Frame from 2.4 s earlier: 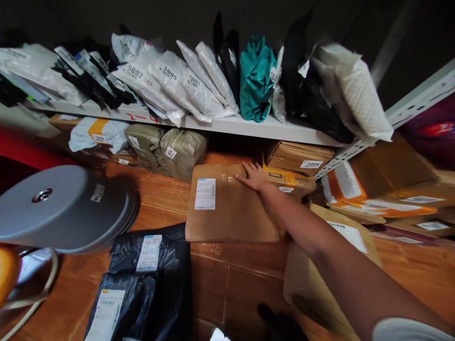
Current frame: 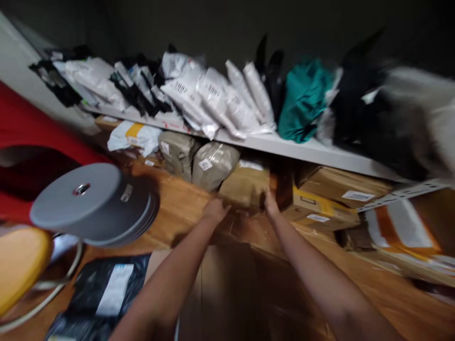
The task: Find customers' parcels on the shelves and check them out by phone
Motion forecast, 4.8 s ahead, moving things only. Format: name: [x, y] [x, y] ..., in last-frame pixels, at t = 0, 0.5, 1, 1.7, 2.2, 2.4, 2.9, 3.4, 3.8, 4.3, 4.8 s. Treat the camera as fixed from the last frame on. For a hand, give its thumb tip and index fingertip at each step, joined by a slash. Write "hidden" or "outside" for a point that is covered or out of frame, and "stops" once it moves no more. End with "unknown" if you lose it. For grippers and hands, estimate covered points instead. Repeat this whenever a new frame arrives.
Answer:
large flat cardboard box: [206, 292] [206, 292] outside outside outside stops
large black mailer bag: [107, 294] [107, 294] [107, 294] [107, 294] [107, 294] [107, 294] [107, 294] [107, 294] outside [178, 320] outside
small black mailer bag: [75, 330] outside outside outside outside outside outside outside outside [215, 315] outside
right hand: [272, 183]/[261, 186] [248, 335]/[244, 288] outside outside outside outside outside/[158, 333] outside outside outside outside

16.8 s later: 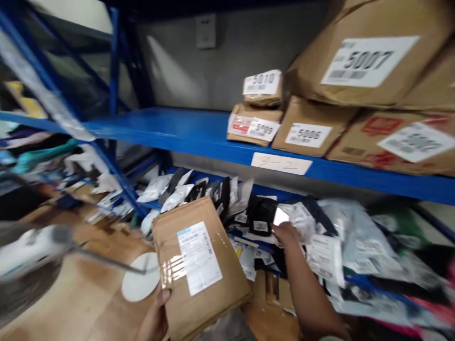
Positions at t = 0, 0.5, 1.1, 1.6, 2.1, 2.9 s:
smartphone: [280, 219] [277, 228] hidden hidden hidden hidden
cardboard parcel with white and blue label: [199, 265] [182, 297] outside outside outside outside
left hand: [167, 291]/[175, 268] outside/[144, 307] outside unknown
right hand: [268, 221]/[280, 224] [266, 232]/[267, 226] unknown

